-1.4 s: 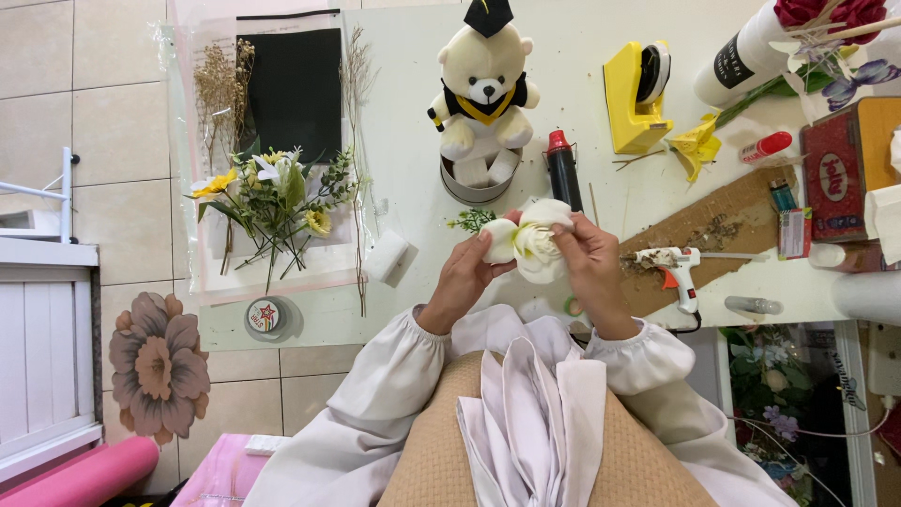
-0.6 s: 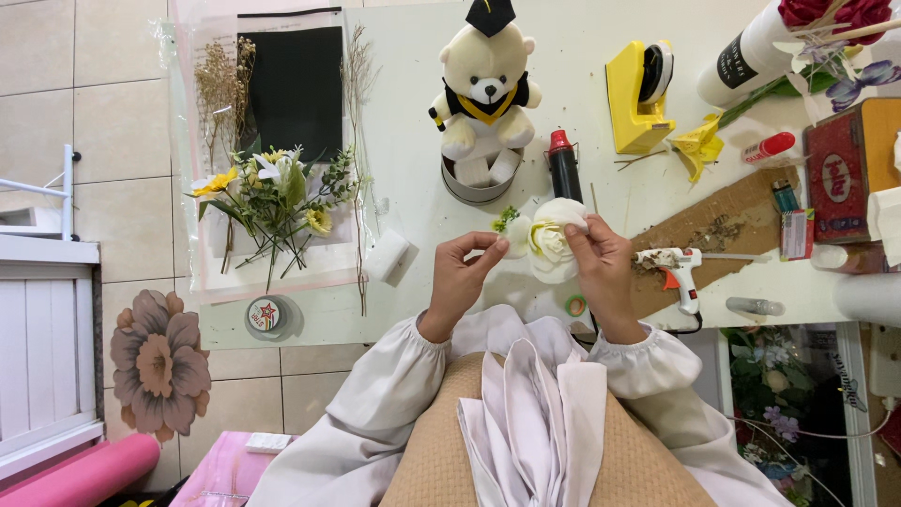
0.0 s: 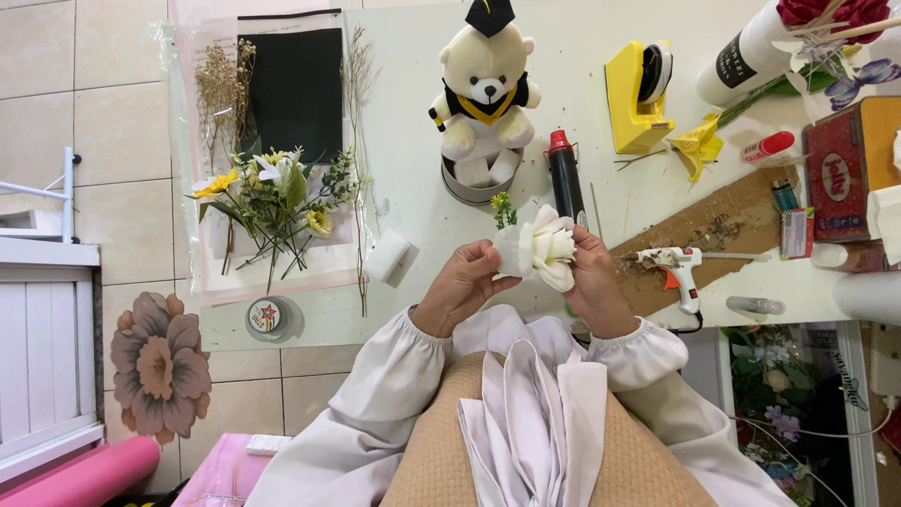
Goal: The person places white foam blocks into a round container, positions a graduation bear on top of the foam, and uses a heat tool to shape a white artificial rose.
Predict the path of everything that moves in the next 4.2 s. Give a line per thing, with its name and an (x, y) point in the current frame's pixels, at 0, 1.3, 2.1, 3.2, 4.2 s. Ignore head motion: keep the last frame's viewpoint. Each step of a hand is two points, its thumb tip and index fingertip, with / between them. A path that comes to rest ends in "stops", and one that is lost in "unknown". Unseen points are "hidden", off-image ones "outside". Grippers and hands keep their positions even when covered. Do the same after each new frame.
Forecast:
white artificial rose: (538, 248) (521, 223) (527, 236) (512, 224) (515, 233)
left hand: (499, 247)/(493, 262) (488, 228)/(499, 218) (482, 227)/(501, 216) (512, 250)/(500, 216) (505, 258)/(510, 226)
right hand: (557, 234)/(552, 226) (563, 245)/(574, 194) (557, 231)/(572, 236) (535, 250)/(545, 249) (547, 272)/(543, 271)

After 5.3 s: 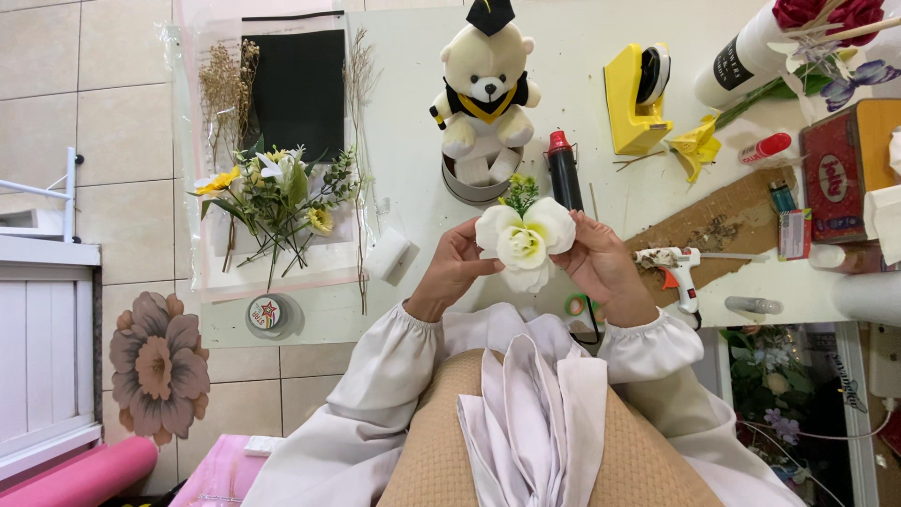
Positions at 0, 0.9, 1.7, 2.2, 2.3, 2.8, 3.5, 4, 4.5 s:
white artificial rose: (525, 239) (531, 229) (522, 241) (488, 254) (485, 251) (468, 253) (442, 236) stops
black heat gun with red nozzle: (565, 176) (565, 176) (565, 176) (565, 176) (563, 188) (569, 201) (561, 262) (552, 265) (547, 262)
left hand: (512, 268)/(509, 219) (511, 250)/(505, 205) (506, 256)/(509, 232) (477, 247)/(474, 261) (474, 247)/(476, 252) (466, 252)/(466, 247) (438, 236)/(439, 233) stops
right hand: (576, 212)/(558, 220) (572, 215)/(584, 215) (551, 223)/(553, 223) (558, 230)/(589, 198) (553, 237)/(587, 204) (588, 274)/(586, 218) (584, 340)/(582, 280) (569, 335)/(563, 283) (566, 328)/(559, 278)

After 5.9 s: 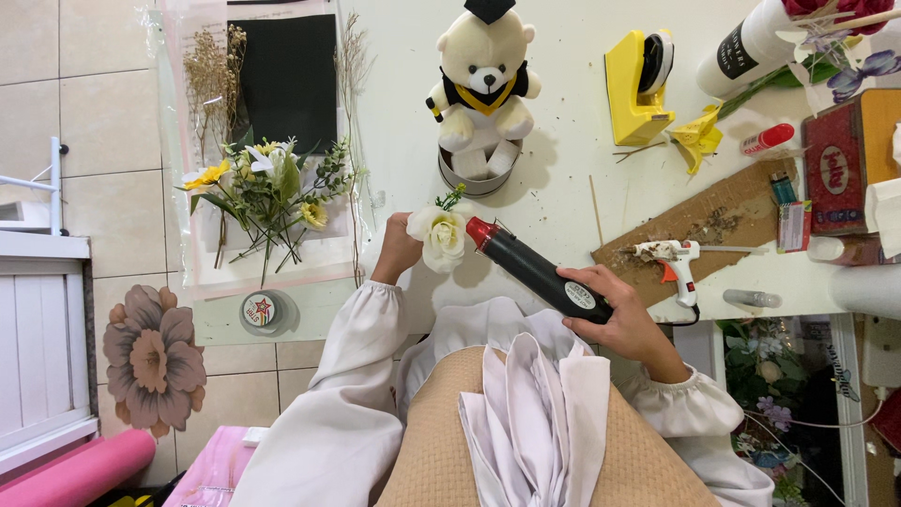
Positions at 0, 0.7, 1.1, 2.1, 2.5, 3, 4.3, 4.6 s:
white artificial rose: (439, 234) (440, 224) (441, 220) (448, 228) (454, 229) (453, 227) (473, 215) (498, 220)
black heat gun with red nozzle: (539, 272) (542, 279) (542, 281) (553, 271) (545, 284) (550, 279) (572, 176) (583, 173)
left hand: (437, 226)/(439, 229) (433, 222)/(431, 222) (446, 237)/(438, 223) (449, 233)/(446, 222) (453, 232)/(452, 224) (451, 232)/(450, 221) (477, 247)/(479, 232) (493, 247)/(498, 236)
right hand: (564, 322)/(558, 271) (571, 326)/(562, 276) (573, 328)/(562, 279) (582, 327)/(575, 273) (580, 335)/(572, 282) (583, 334)/(575, 282) (559, 233)/(559, 204) (542, 238)/(549, 213)

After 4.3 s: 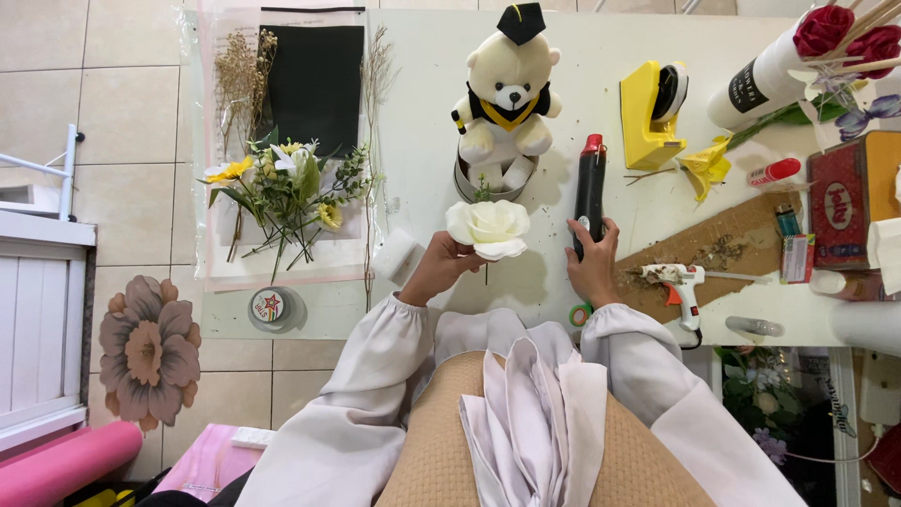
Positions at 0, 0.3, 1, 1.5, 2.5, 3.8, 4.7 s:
white artificial rose: (487, 227) (511, 233) (535, 218) (541, 226) (542, 200) (526, 176) (504, 189)
left hand: (489, 258)/(492, 243) (504, 260)/(510, 249) (527, 248)/(525, 242) (524, 255)/(526, 248) (511, 210)/(514, 193) (484, 213)/(492, 194) (478, 211)/(479, 209)
right hand: (568, 251)/(570, 222) (552, 254)/(560, 230) (517, 259)/(514, 259) (509, 265)/(512, 262) (512, 213)/(512, 198) (512, 173)/(511, 161) (509, 163)/(508, 154)

